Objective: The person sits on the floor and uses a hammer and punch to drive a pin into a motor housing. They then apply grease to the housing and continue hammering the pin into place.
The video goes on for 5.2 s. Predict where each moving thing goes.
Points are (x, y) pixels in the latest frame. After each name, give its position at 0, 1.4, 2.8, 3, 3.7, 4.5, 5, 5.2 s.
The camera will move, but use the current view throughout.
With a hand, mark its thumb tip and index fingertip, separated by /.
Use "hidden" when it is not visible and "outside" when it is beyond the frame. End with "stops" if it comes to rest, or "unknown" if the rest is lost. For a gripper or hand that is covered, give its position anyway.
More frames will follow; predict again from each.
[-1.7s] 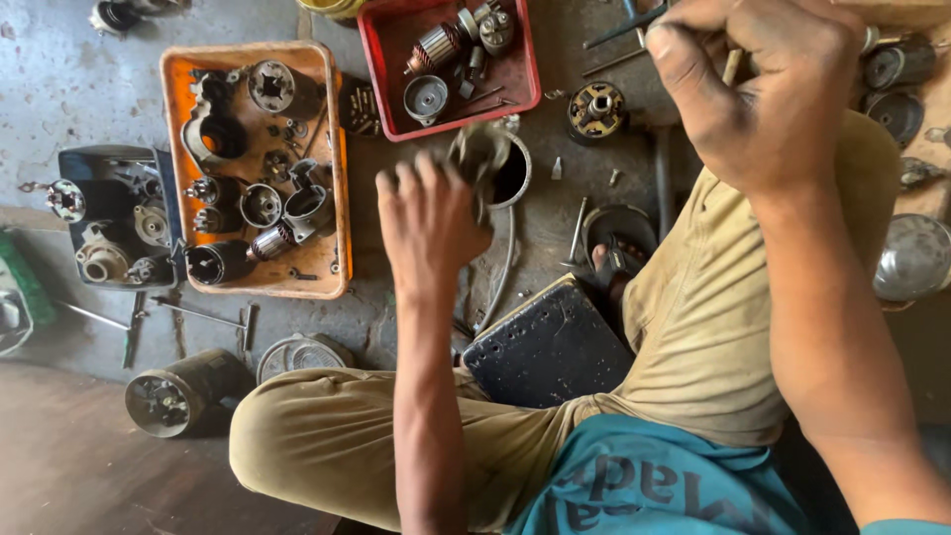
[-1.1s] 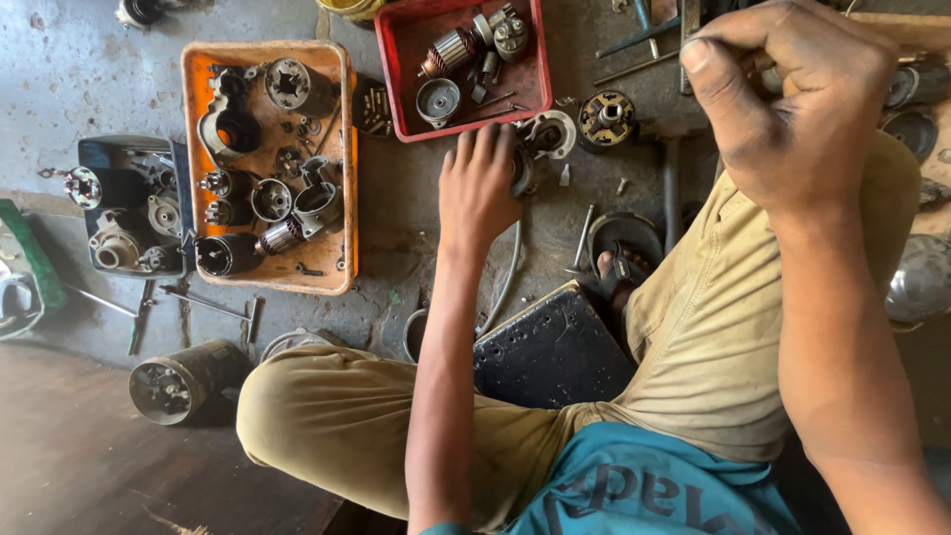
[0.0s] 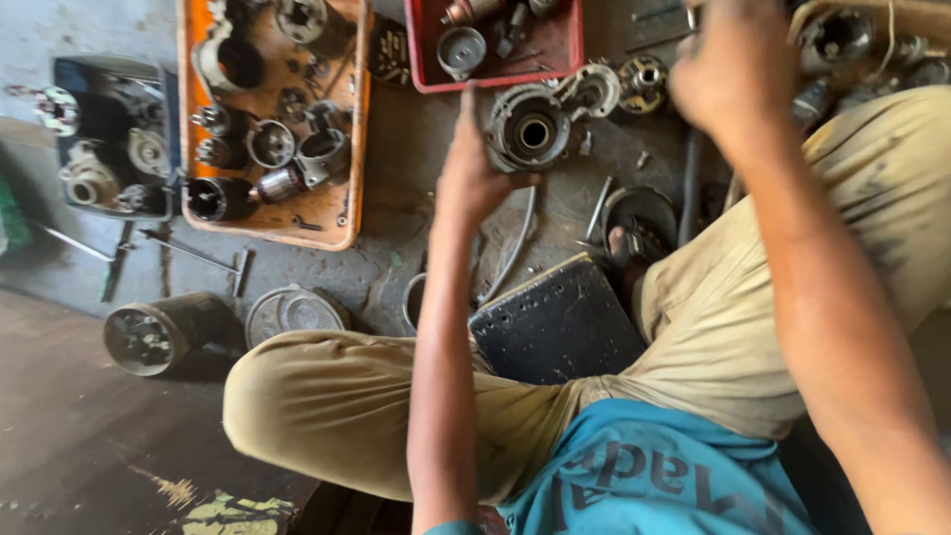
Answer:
hammer with metal handle: (691, 178) (914, 104) outside outside (852, 2) outside (899, 31) (899, 85)
slim steel punch: (597, 211) (602, 206) (373, 96) (389, 102) (406, 107) (428, 102) stops
left hand: (530, 188)/(469, 94) (613, 237)/(595, 214) (426, 127)/(442, 114) (433, 126)/(449, 114) (446, 131)/(461, 120) (467, 126)/(481, 116) stops
right hand: (686, 54)/(692, 15) (884, 97)/(881, 98) outside/(747, 16) outside (847, 20)/outside (869, 23)/outside outside (944, 22)/outside

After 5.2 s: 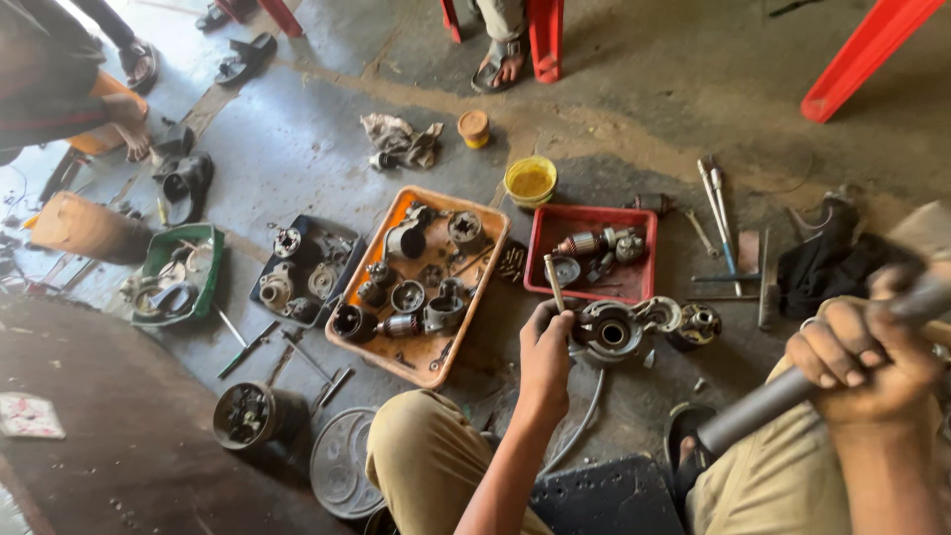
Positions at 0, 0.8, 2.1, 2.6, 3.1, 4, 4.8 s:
hammer with metal handle: (862, 339) (755, 297) (729, 366) (744, 324) (761, 327) (703, 361) (700, 366)
slim steel punch: (556, 288) (676, 374) (713, 487) (554, 312) (597, 318) (604, 339) (631, 336)
left hand: (568, 316)/(580, 313) (720, 422)/(701, 389) (739, 521)/(752, 517) (578, 332)/(573, 324) (613, 326)/(609, 311) (607, 339)/(610, 332) (614, 343)/(624, 332)
right hand: (899, 317)/(898, 298) (754, 295)/(758, 241) (722, 336)/(695, 334) (736, 362)/(730, 294) (733, 374)/(738, 304) (688, 402)/(690, 393) (703, 395)/(718, 425)

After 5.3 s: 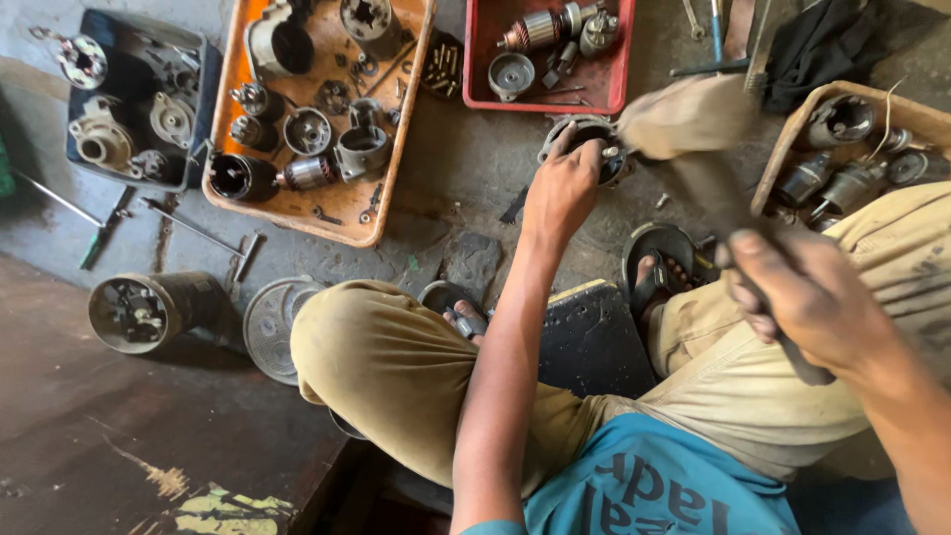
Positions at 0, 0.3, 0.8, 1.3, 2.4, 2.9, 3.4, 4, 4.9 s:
hammer with metal handle: (725, 208) (698, 218) (702, 202) (715, 197) (680, 222) (690, 207) (704, 208) (682, 221) (681, 223)
right hand: (737, 243)/(726, 274) (705, 240)/(715, 285) (719, 230)/(714, 271) (719, 224)/(731, 275) (679, 239)/(703, 282) (697, 229)/(712, 270) (703, 237)/(711, 278) (695, 242)/(705, 287) (697, 239)/(714, 284)

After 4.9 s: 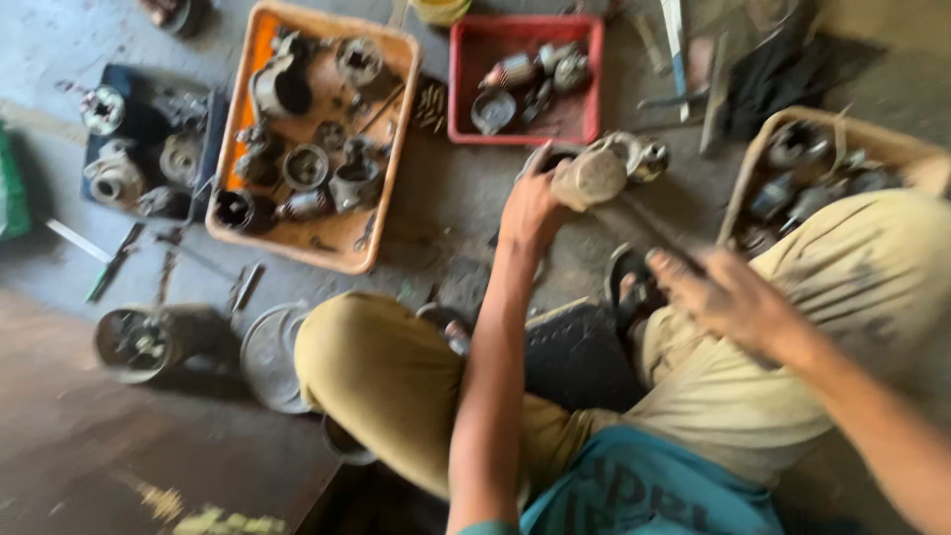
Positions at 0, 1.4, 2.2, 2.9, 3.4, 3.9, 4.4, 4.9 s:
grey cast-metal motor housing: (568, 163) (568, 163) (568, 163) (568, 163) (581, 174) (588, 170) (562, 132) (564, 135)
hammer with metal handle: (648, 238) (725, 192) (745, 204) (696, 237) (688, 226) (703, 224) stops
slim steel punch: hidden (576, 172) (480, 130) (488, 211) (491, 221) stops
left hand: (581, 189)/(582, 172) (568, 178)/(570, 171) (514, 144)/(492, 126) (498, 240)/(495, 225) (562, 225)/(526, 146) (598, 205)/(556, 153) (510, 144)/(548, 129) (508, 147)/(551, 134)
right hand: (665, 253)/(686, 295) (725, 239)/(711, 275) (710, 221)/(711, 227) (665, 225)/(666, 238) (656, 242)/(683, 238) (622, 226)/(625, 207) (610, 233)/(608, 194) (572, 244)/(566, 198)

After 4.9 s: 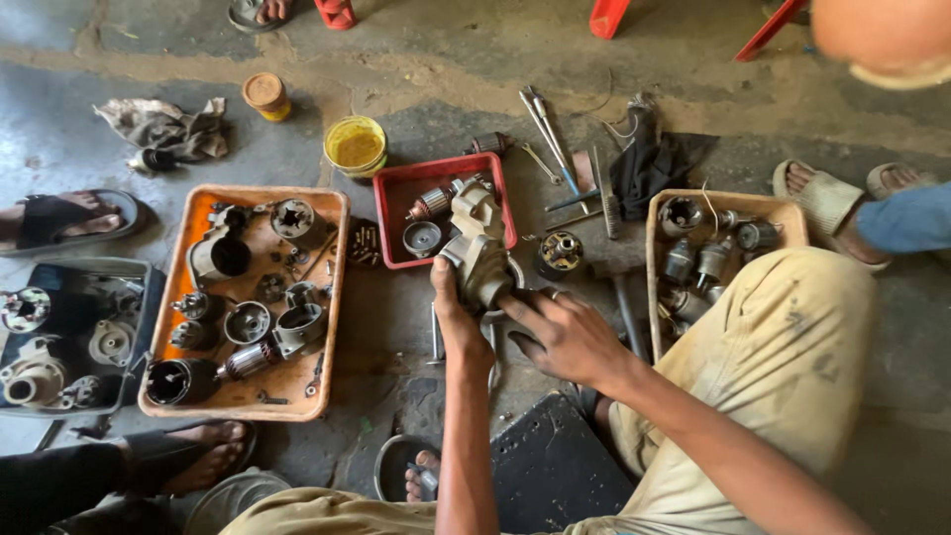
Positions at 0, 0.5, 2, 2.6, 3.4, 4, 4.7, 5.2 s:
grey cast-metal motor housing: (477, 245) (471, 245) (483, 242) (589, 271) (525, 277) (510, 271) (508, 293) (520, 303)
small orange grease tub: (269, 101) (269, 101) (269, 101) (269, 101) (269, 101) (269, 101) (269, 101) (288, 132)
round orange tub lid: (263, 89) (263, 89) (263, 89) (263, 89) (263, 89) (263, 89) (263, 89) (280, 121)
left hand: (437, 264)/(473, 247) (426, 268)/(460, 246) (481, 274)/(458, 236) (585, 322)/(527, 250) (525, 316)/(484, 252) (519, 310)/(472, 261) (294, 119)/(264, 79) (294, 118)/(294, 93)
right hand: (518, 340)/(500, 299) (512, 349)/(500, 300) (601, 299)/(580, 237) (650, 321)/(644, 192) (559, 267)/(566, 227) (533, 280)/(565, 228) (489, 317)/(496, 277) (487, 326)/(485, 302)

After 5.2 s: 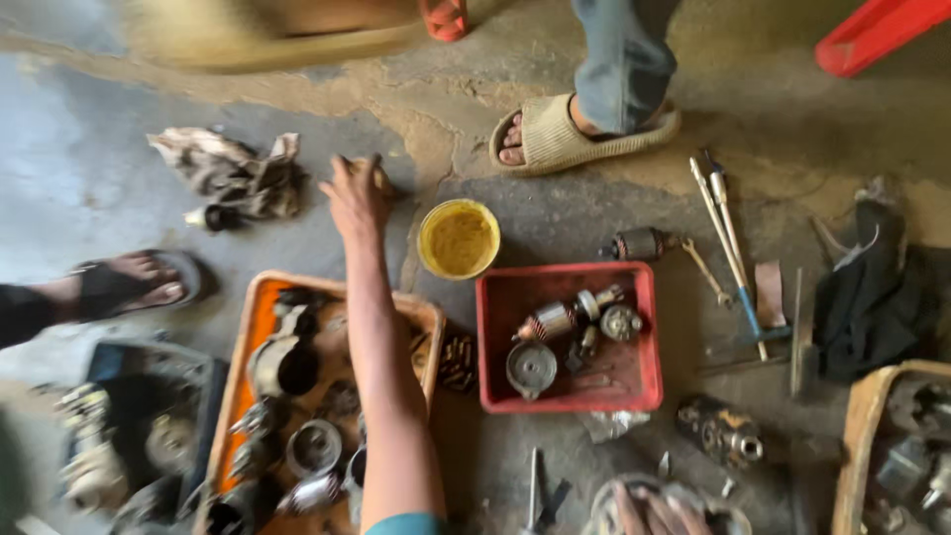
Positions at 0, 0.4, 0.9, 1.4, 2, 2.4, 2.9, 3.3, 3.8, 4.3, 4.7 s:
grey cast-metal motor housing: (661, 508) (637, 476) outside stops
small orange grease tub: (371, 186) (378, 202) outside outside outside outside outside outside outside outside outside
round orange tub lid: (364, 175) (365, 201) outside outside hidden hidden hidden hidden hidden hidden hidden
left hand: (380, 169)/(382, 137) (431, 232)/(381, 150) outside outside (516, 465)/(474, 412) outside outside outside outside outside outside
right hand: (605, 508)/(609, 483) (574, 497)/(593, 438) outside outside outside outside outside outside outside outside outside

